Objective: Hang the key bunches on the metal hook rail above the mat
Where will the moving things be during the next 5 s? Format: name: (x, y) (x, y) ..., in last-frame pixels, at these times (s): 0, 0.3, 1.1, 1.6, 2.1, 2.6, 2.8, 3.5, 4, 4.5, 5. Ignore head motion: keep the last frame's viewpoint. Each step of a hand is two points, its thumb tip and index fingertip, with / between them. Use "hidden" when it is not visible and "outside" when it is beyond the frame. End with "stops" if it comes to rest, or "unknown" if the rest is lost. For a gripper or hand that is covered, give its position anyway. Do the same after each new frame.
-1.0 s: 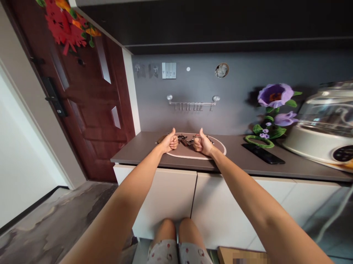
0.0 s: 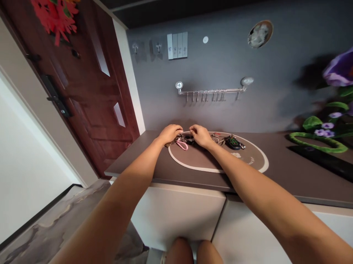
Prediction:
small silver keys on a ring: hidden hidden (183, 127) (183, 125) (183, 124) (186, 125) (190, 124) (188, 102) (188, 104) (188, 107) (186, 108)
left hand: (182, 131)/(183, 132) (181, 134)/(182, 136) (180, 122)/(181, 126) (180, 121)/(181, 124) (180, 122)/(182, 124) (183, 125)/(185, 128) (185, 127)/(185, 130) (181, 127)/(182, 130) (179, 126)/(181, 129) (178, 126)/(180, 128) (179, 129)/(181, 129)
right hand: (192, 131)/(188, 130) (190, 133)/(187, 133) (188, 134)/(186, 132) (185, 130)/(187, 124) (186, 128)/(186, 128) (190, 123)/(191, 124) (190, 121)/(190, 123) (191, 98)/(190, 97) (191, 102)/(188, 101) (193, 105)/(191, 101) (190, 121)/(189, 119)

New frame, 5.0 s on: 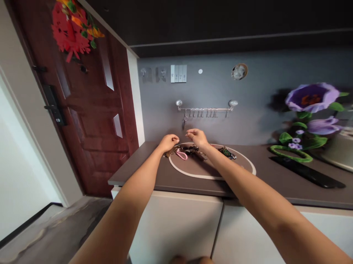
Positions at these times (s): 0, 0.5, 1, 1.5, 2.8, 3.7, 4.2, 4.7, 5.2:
key bunch with brown strap: (168, 154) (169, 154) (171, 153) (179, 143) (185, 139) (191, 136) (190, 126) stops
left hand: (178, 141)/(180, 141) (179, 146)/(181, 146) (179, 145)/(181, 147) (180, 136)/(182, 138) (183, 134)/(182, 135) (182, 138)/(183, 140) stops
right hand: (188, 134)/(187, 132) (187, 146)/(184, 146) (186, 146)/(184, 146) (187, 145)/(183, 144) (187, 136)/(188, 137) (195, 130)/(194, 131) (194, 117)/(194, 119) (192, 116)/(191, 117) (192, 120)/(191, 121)

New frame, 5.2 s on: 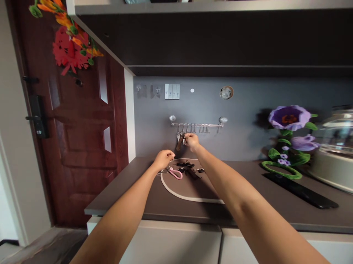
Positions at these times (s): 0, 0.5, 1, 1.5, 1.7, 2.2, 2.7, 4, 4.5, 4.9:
key bunch with pink loop: (175, 172) (175, 172) (175, 172) (175, 172) (175, 172) (174, 173) (166, 166) (177, 164) (185, 153) (184, 140)
left hand: (174, 155)/(175, 159) (173, 154)/(174, 157) (174, 157)/(175, 158) (174, 163)/(171, 165) (173, 166)/(170, 168) (173, 164)/(172, 166) (174, 154)/(173, 155) (179, 151)/(179, 151) (178, 157)/(181, 161) (178, 159)/(180, 163)
right hand: (185, 135)/(184, 136) (184, 138)/(185, 133) (186, 146)/(187, 139) (180, 165)/(176, 164) (179, 165)/(176, 165) (179, 165)/(176, 166) (179, 163)/(176, 162) (183, 153)/(182, 154) (191, 145)/(191, 147) (191, 132)/(191, 133)

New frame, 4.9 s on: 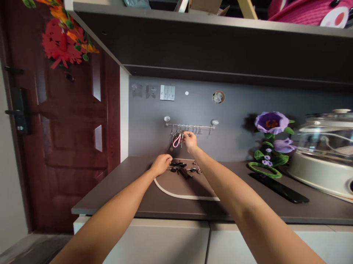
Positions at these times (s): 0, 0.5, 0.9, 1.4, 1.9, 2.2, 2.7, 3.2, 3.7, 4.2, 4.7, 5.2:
black-headed key bunch: hidden hidden hidden hidden hidden (175, 167) (175, 167) (175, 167) (175, 164) (175, 164) (177, 162) (186, 148)
left hand: (170, 159)/(172, 162) (171, 159)/(172, 164) (170, 159)/(172, 163) (169, 159)/(172, 162) (170, 160)/(172, 159) (172, 163)/(175, 162) (174, 167)/(175, 168) (174, 165)/(175, 166) (174, 158)/(173, 159) (174, 158)/(174, 158) (175, 157)/(176, 157) (174, 161)/(176, 161)
right hand: (184, 133)/(184, 133) (183, 135)/(183, 134) (183, 137)/(183, 137) (183, 140)/(183, 137) (184, 144)/(184, 138) (183, 153)/(182, 149) (183, 165)/(178, 165) (181, 166)/(177, 166) (179, 163)/(175, 161) (176, 160)/(176, 160) (180, 158)/(180, 159) (187, 144)/(187, 146)

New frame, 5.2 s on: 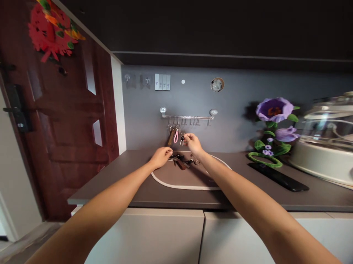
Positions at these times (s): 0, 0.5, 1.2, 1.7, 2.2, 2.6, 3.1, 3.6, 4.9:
black-headed key bunch: (183, 139) (184, 128) stops
left hand: (171, 152)/(174, 153) (171, 152)/(173, 154) (169, 151)/(172, 152) (168, 151)/(171, 151) (168, 155)/(172, 153) (170, 155)/(171, 156) (170, 155)/(169, 157) (168, 151)/(169, 153) (178, 148)/(177, 149)
right hand: (184, 135)/(184, 137) (186, 123)/(184, 125) (185, 126)/(183, 128) (184, 131)/(183, 129) (184, 147)/(182, 145) (184, 155)/(181, 152) (183, 154)/(180, 153) (182, 154)/(179, 154) (181, 148)/(179, 151)

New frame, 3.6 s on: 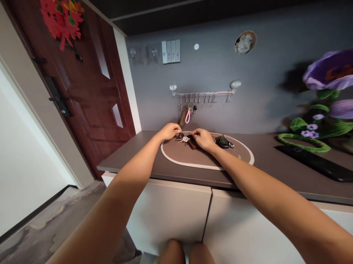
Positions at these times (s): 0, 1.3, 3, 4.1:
black-headed key bunch: (180, 136) (189, 133) (201, 110) (199, 109)
left hand: (180, 131)/(181, 133) (190, 128)/(189, 129) (184, 131)/(186, 133) (185, 132)/(187, 132)
right hand: (195, 135)/(191, 135) (193, 129)/(191, 131) (204, 104)/(201, 105) (199, 126)/(198, 122)

